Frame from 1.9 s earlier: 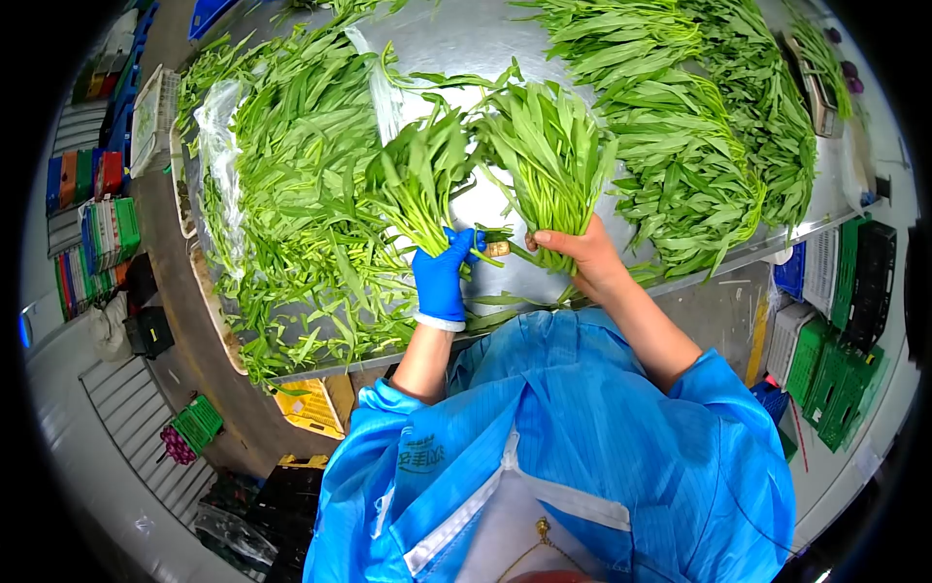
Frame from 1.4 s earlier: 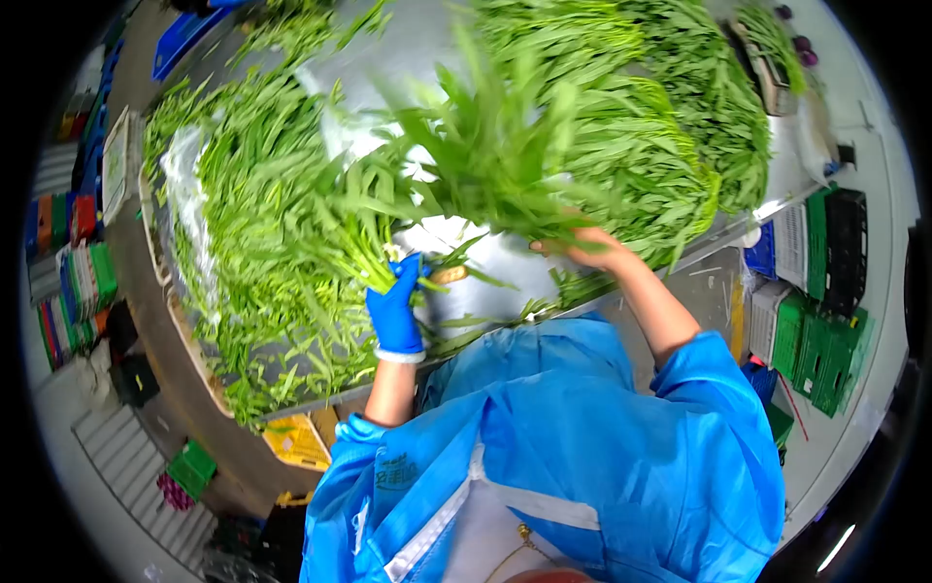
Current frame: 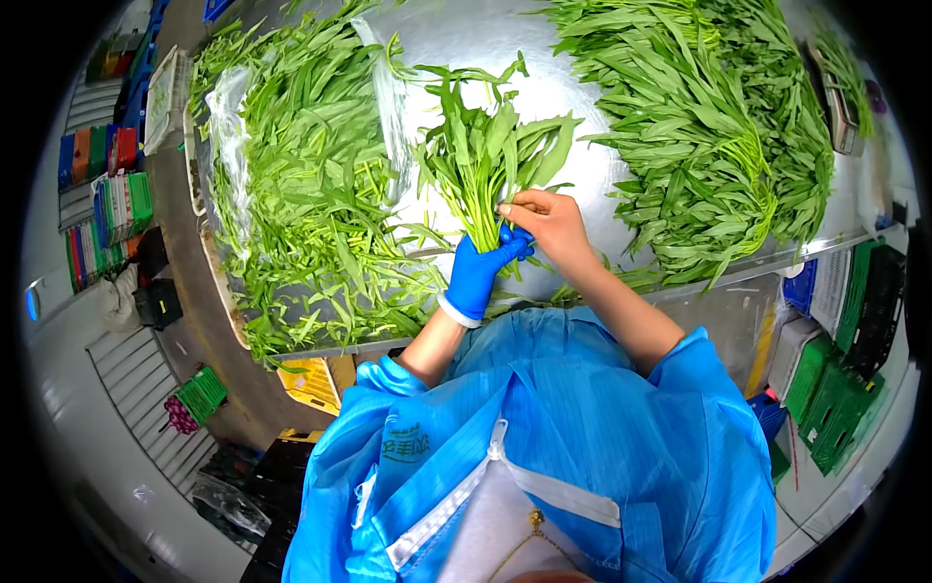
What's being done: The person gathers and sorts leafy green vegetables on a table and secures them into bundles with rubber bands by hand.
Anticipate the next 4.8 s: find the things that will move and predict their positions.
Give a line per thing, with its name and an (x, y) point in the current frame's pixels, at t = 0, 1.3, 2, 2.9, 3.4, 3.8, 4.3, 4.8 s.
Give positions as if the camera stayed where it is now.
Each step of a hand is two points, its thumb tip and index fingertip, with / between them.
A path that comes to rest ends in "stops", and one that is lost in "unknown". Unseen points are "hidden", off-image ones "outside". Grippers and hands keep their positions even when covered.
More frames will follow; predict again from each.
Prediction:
small bunch of trimmed leafy greens: (484, 168) (471, 187) (470, 194) (463, 189) (534, 187) stops
left hand: (520, 245)/(516, 244) (491, 245)/(502, 230) (501, 258)/(510, 237) (487, 243)/(497, 230) (503, 256)/(499, 223) (516, 274)/(503, 243) (536, 250)/(529, 241) (530, 242)/(527, 236)
right hand: (505, 209)/(508, 211) (493, 278)/(501, 276) (502, 249)/(515, 243) (542, 297)/(531, 293) (504, 253)/(487, 233) (522, 247)/(512, 232) (518, 259)/(532, 212) (528, 264)/(530, 213)

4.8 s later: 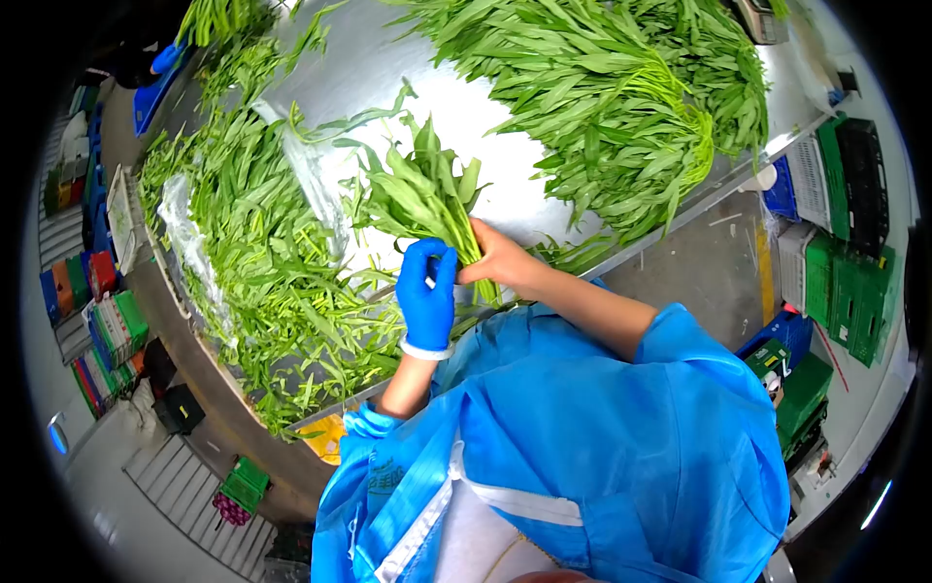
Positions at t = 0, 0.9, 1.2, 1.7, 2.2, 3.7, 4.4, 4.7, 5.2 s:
small bunch of trimmed leafy greens: (434, 201) (445, 194) (439, 199) (491, 145) (608, 70) (582, 62) stops
small curved knife with yellowish handle: hidden hidden hidden (418, 275) (418, 275) (445, 262) hidden hidden hidden
handful of loose leaf scraps: hidden hidden hidden (351, 273) (378, 256) (282, 369) (247, 369) stops
left hand: (448, 255)/(443, 250) (443, 266)/(439, 260) (446, 260)/(431, 253) (364, 277)/(350, 274) (399, 294)/(390, 284) (293, 389)/(279, 373) (222, 327)/(217, 316) (218, 312)/(216, 303) (210, 309)/(209, 301)
right hand: (459, 275)/(449, 227) (464, 238)/(451, 213) (460, 248)/(453, 221) (533, 201)/(518, 151) (695, 97)/(667, 73) (467, 285)/(444, 253) (199, 290)/(178, 276) (219, 273)/(197, 253) (192, 274)/(190, 239)

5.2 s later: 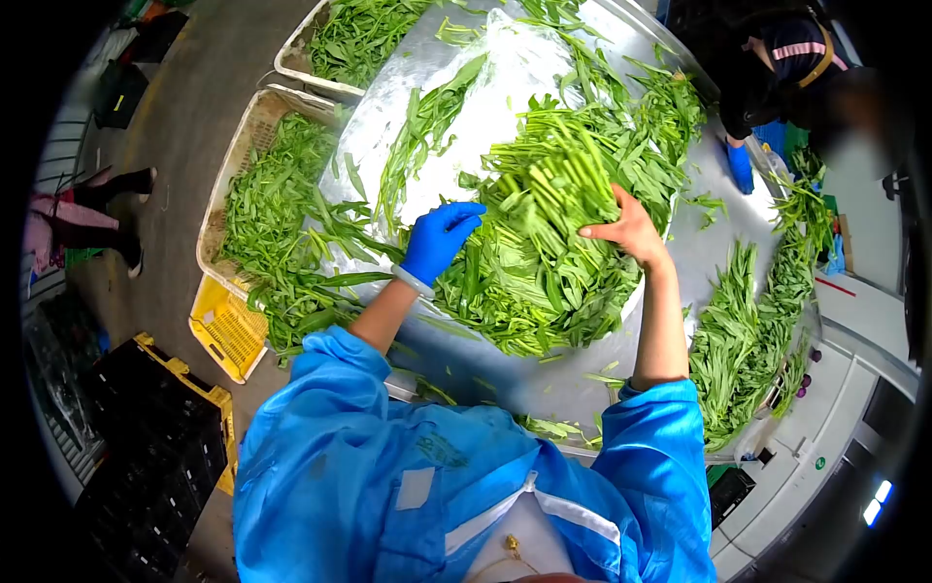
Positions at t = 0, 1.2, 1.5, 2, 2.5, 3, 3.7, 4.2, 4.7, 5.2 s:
large bunch of long-stemmed leafy greens: (568, 197) (552, 221) (613, 265) (547, 344) (549, 396) (533, 410) (513, 419) (502, 427) (603, 430) (580, 469)
small curved knife with yellowish handle: hidden hidden hidden (618, 419) (618, 419) (615, 410) (562, 422) (546, 403) (618, 398) (618, 398)
left hand: (477, 222)/(482, 213) (559, 234)/(554, 209) (598, 268)/(598, 206) (579, 393)/(590, 267) (582, 386)/(586, 350) (580, 404)/(594, 358) (559, 420)/(563, 394) (544, 428)/(541, 408) (624, 454)/(628, 428) (591, 466)/(595, 443)
right hand: (581, 233)/(593, 186) (567, 246)/(576, 231) (610, 291)/(628, 270) (545, 415)/(629, 349) (551, 434)/(598, 397) (612, 429)/(627, 420) (584, 454)/(588, 441) (561, 436)/(567, 427) (667, 415)/(682, 396) (626, 495)/(597, 458)

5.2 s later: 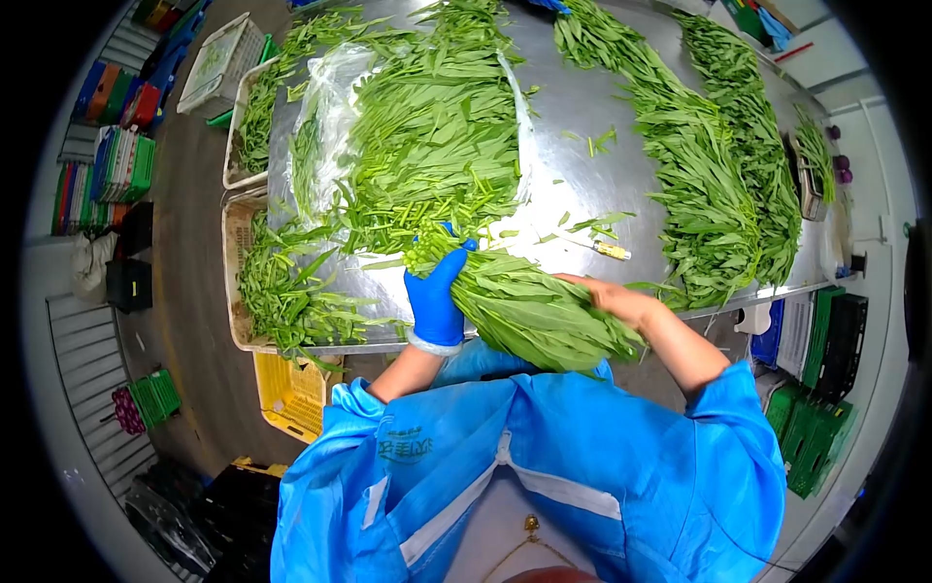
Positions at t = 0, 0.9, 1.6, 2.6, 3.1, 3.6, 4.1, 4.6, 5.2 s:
large bunch of long-stemmed leafy greens: (524, 302) (509, 267) (545, 273) (544, 283) (535, 284) (527, 319) (528, 310) (535, 293) (545, 284)
left hand: (462, 256)/(449, 231) (380, 246)/(413, 214) (467, 244)/(474, 227) (408, 247)/(414, 231) (388, 229)/(395, 221) (487, 292)/(486, 282) (481, 290)/(493, 275) (465, 263)/(494, 245) (494, 266)/(500, 253)
right hand: (586, 296)/(546, 284) (540, 324)/(530, 274) (598, 307)/(583, 257) (621, 331)/(581, 272) (615, 320)/(573, 276) (593, 326)/(545, 295) (603, 329)/(549, 286) (597, 330)/(580, 271) (591, 328)/(584, 271)

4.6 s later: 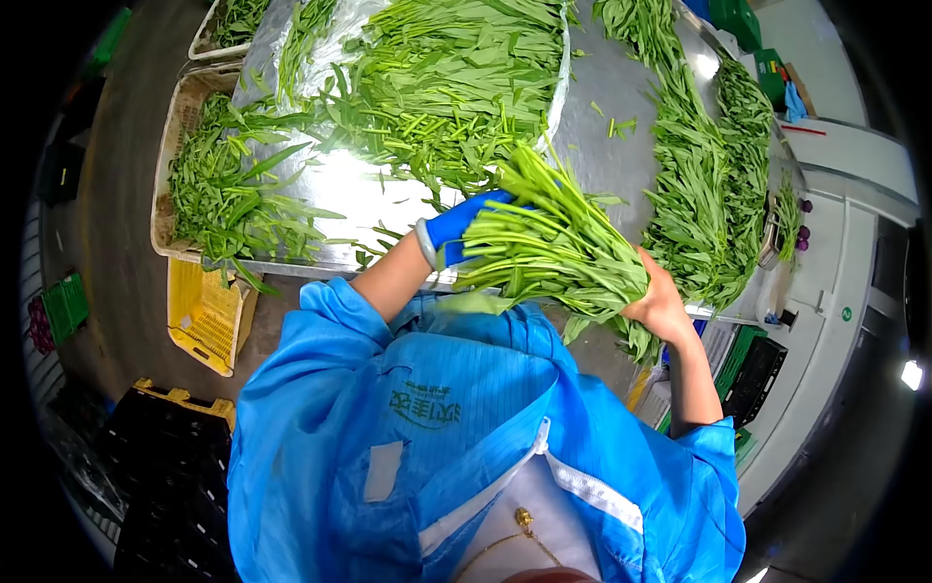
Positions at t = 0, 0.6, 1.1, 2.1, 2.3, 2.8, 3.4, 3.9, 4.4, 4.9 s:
large bunch of long-stemmed leafy greens: (565, 255) (577, 250) (569, 250) (561, 254) (555, 252) (563, 250) (559, 249) (565, 241) (574, 248) (607, 237)
left hand: (512, 201)/(537, 191) (541, 215)/(544, 202) (479, 179)/(481, 167) (502, 217)/(522, 211) (509, 219)/(525, 211) (459, 147)/(470, 142) (499, 179)/(509, 167) (502, 237)/(521, 215) (512, 212)/(527, 184) (439, 188)/(437, 163)
right hand: (623, 311)/(619, 248) (616, 307)/(623, 249) (620, 316)/(623, 258) (607, 314)/(614, 251) (599, 310)/(608, 248) (618, 316)/(621, 253) (614, 317)/(607, 253) (605, 302)/(599, 256) (604, 297)/(592, 271) (638, 282)/(614, 272)

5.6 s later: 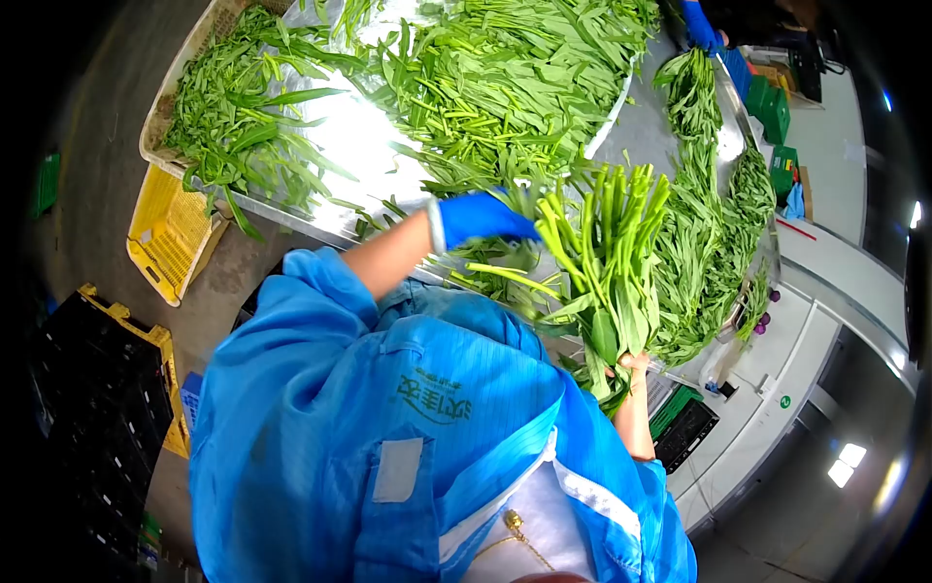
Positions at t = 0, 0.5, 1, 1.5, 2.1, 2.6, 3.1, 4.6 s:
large bunch of long-stemmed leafy greens: (609, 284) (601, 294) (579, 296) (569, 292) (551, 284) (585, 299) (582, 304) (593, 298)
left hand: (524, 234)/(539, 232) (554, 194)/(551, 187) (489, 131)/(493, 135) (560, 254)/(566, 234) (538, 219)/(555, 205) (474, 142)/(476, 124) (538, 249)/(550, 228) (566, 237)/(577, 225)
right hand: (619, 351)/(612, 315) (607, 367)/(606, 314) (599, 370)/(602, 313) (583, 347)/(596, 294) (582, 350)/(600, 294) (622, 356)/(626, 312) (615, 348)/(611, 311) (631, 342)/(631, 308)

